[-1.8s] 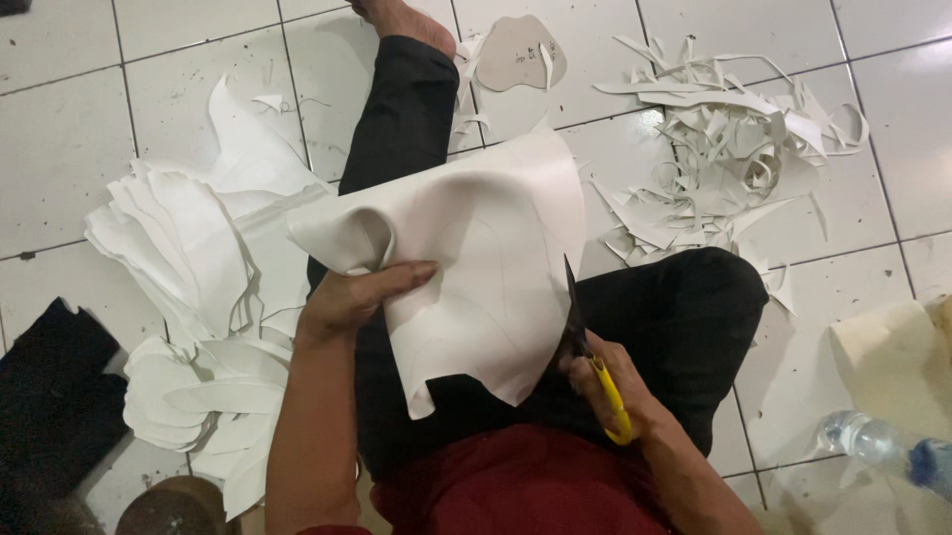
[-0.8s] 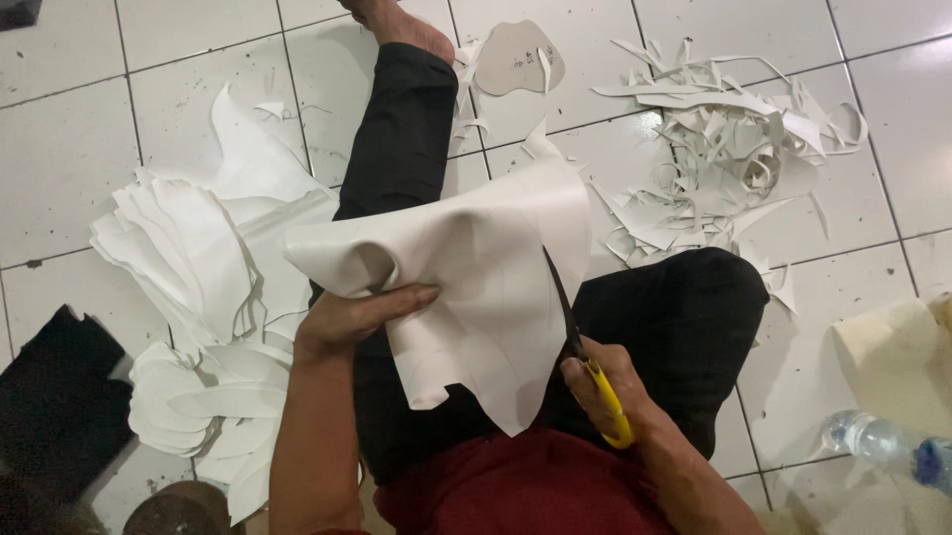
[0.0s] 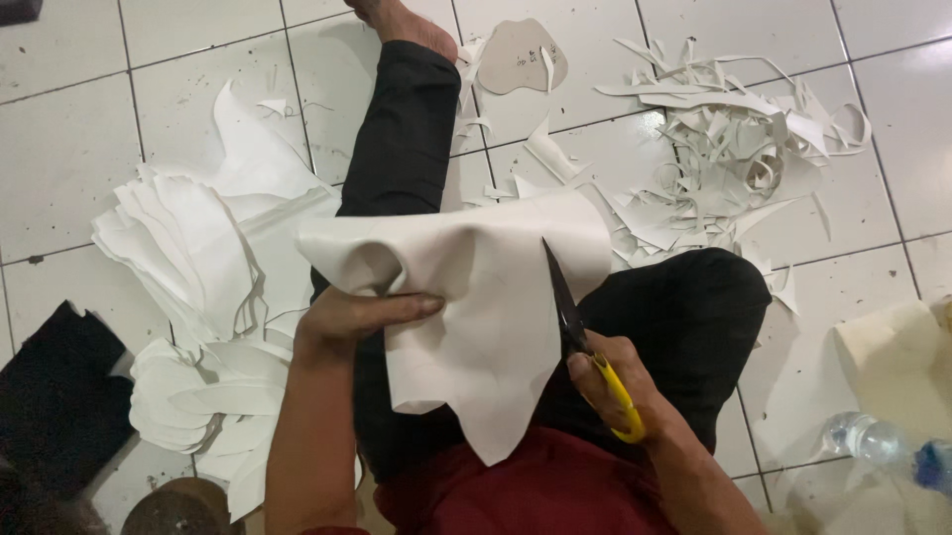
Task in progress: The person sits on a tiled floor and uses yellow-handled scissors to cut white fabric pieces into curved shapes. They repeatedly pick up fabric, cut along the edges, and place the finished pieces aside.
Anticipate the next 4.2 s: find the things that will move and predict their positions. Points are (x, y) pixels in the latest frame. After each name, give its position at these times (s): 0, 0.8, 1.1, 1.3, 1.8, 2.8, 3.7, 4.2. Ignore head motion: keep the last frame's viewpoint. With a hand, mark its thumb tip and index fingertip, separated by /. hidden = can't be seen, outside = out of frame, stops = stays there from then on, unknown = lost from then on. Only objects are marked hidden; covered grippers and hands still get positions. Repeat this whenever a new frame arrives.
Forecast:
yellow-handled scissors: (580, 339) (583, 344) (620, 328) (616, 321) (598, 318) (546, 335) (559, 334) (534, 357)
white fabric sheet: (476, 305) (451, 287) (491, 276) (513, 277) (503, 254) (447, 209) (427, 221) (392, 204)
left hand: (429, 315)/(437, 277) (404, 287)/(422, 252) (342, 219)/(409, 259) (412, 286)/(451, 285) (457, 275)/(467, 263) (423, 211)/(434, 195) (427, 243)/(431, 205) (430, 235)/(422, 213)
right hand: (576, 352)/(573, 375) (574, 367)/(591, 381) (618, 331)/(606, 374) (622, 321)/(597, 363) (597, 324)/(578, 356) (561, 337)/(520, 370) (557, 352)/(562, 367) (550, 374)/(515, 403)

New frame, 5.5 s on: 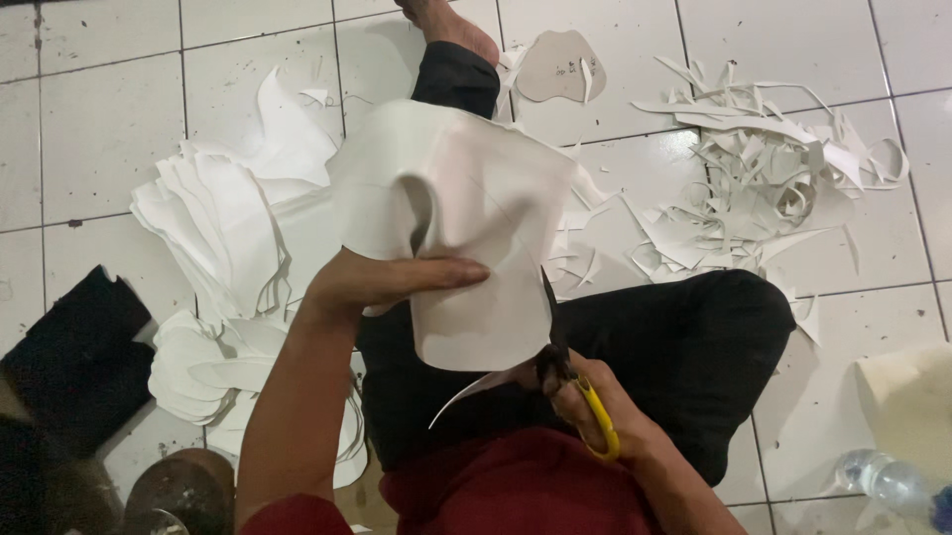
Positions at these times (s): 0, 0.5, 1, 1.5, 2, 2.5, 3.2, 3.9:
yellow-handled scissors: (565, 364) (576, 355) (579, 359) (583, 352) (584, 345) (588, 341) (611, 314) (668, 296)
white fabric sheet: (461, 230) (486, 238) (496, 254) (507, 276) (495, 224) (494, 204) (536, 240) (524, 270)
left hand: (436, 271)/(465, 273) (479, 261)/(451, 185) (496, 272)/(496, 206) (512, 293)/(514, 229) (512, 271)/(512, 231) (525, 273)/(527, 227) (559, 306)/(541, 243) (480, 200)/(469, 190)
right hand: (553, 383)/(553, 394) (563, 372)/(564, 387) (567, 373)/(547, 361) (572, 369)/(562, 369) (570, 371)/(547, 326) (567, 359)/(557, 334) (588, 346)/(580, 355) (692, 320)/(605, 277)

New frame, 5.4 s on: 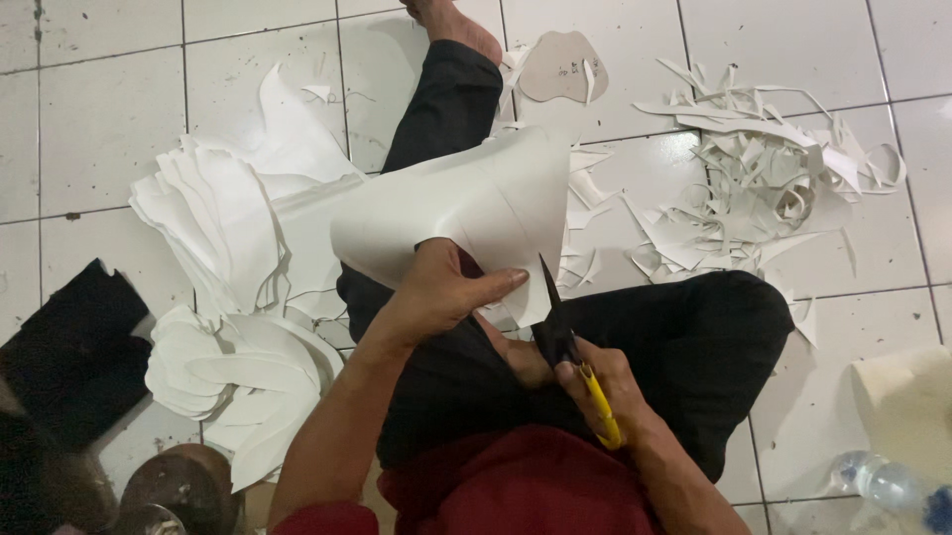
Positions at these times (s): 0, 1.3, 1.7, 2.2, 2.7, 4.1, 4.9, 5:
white fabric sheet: (469, 215) (503, 202) (520, 210) (521, 202) (536, 232) (515, 251) (491, 258) (497, 261)
left hand: (524, 274)/(512, 290) (557, 280)/(550, 268) (562, 306)/(552, 315) (553, 252)/(532, 272) (541, 276)/(517, 310) (533, 269)/(522, 263) (514, 306)/(507, 272) (511, 305)/(505, 272)
right hand: (556, 365)/(558, 376) (561, 354)/(554, 367) (563, 348)/(543, 333) (552, 360)/(544, 382) (558, 336)/(557, 356) (560, 354)/(549, 363) (552, 361)/(549, 381) (550, 355)/(549, 371)

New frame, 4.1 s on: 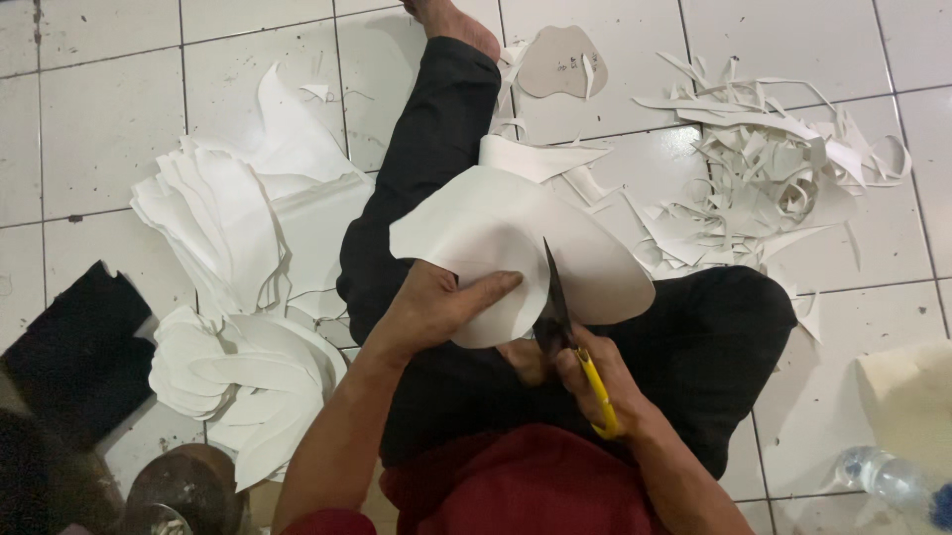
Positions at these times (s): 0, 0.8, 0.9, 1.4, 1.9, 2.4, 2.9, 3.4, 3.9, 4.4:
yellow-handled scissors: (570, 336) (563, 335) (563, 335) (558, 331) (574, 332) (581, 320) (581, 325) (588, 318) (628, 300) (593, 319)
white fabric sheet: (513, 250) (489, 257) (496, 260) (494, 212) (530, 218) (547, 240) (560, 240) (569, 266) (499, 233) (510, 229)
left hand: (530, 268)/(520, 262) (512, 305)/(506, 271) (509, 304)/(504, 271) (485, 238)/(435, 218) (519, 265)/(509, 213) (531, 288)/(534, 243) (548, 279)/(550, 238) (560, 289)/(567, 247) (485, 219)/(449, 178) (521, 266)/(494, 225)
right hand: (560, 353)/(549, 362) (552, 360)/(549, 380) (550, 354)/(549, 370) (551, 355)/(545, 374) (563, 345)/(566, 363) (571, 341)/(563, 356) (569, 345)/(548, 316) (569, 329)/(550, 337) (612, 312)/(597, 335) (579, 332)/(572, 350)

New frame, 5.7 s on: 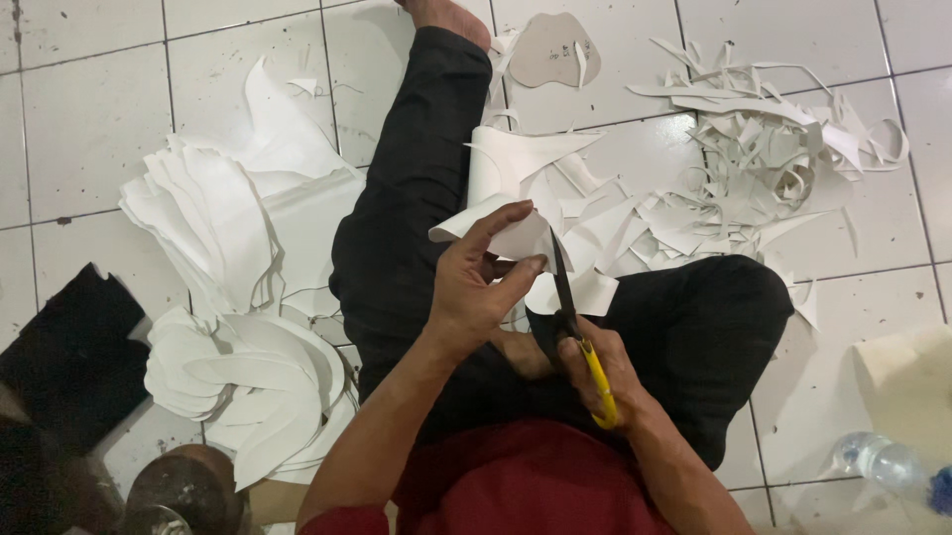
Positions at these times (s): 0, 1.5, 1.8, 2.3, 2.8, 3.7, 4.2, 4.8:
white fabric sheet: (503, 235) (508, 238) (507, 236) (494, 187) (502, 204) (501, 209) (530, 233) (521, 248)
left hand: (538, 262)/(523, 207) (534, 272)/(521, 199) (531, 273)/(524, 202) (503, 257)/(492, 189) (521, 272)/(515, 193) (512, 263)/(510, 196) (524, 274)/(524, 199) (504, 249)/(508, 196)
right hand: (565, 337)/(557, 359) (566, 337)/(561, 351) (565, 340)/(563, 356) (556, 356)/(552, 363) stops

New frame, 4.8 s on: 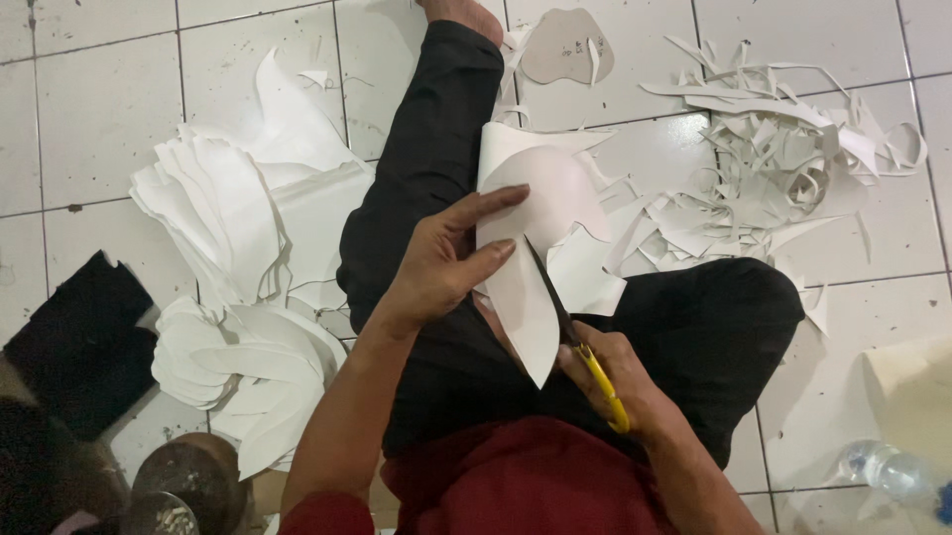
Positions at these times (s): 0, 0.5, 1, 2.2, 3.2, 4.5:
yellow-handled scissors: (570, 330) (584, 330) (598, 345) (597, 372) (570, 342) (579, 343)
white fabric sheet: (533, 245) (552, 260) (547, 267) (558, 275) (545, 262) (547, 261)
left hand: (515, 246)/(521, 192) (538, 272)/(550, 203) (533, 262)/(541, 208) (535, 275)/(539, 206) (523, 268)/(545, 206) (534, 274)/(555, 214)
right hand: (559, 353)/(560, 362) (562, 357)/(556, 346) (557, 379)/(558, 372) (597, 362)/(593, 364) (576, 355)/(572, 373) (570, 365)/(565, 376)

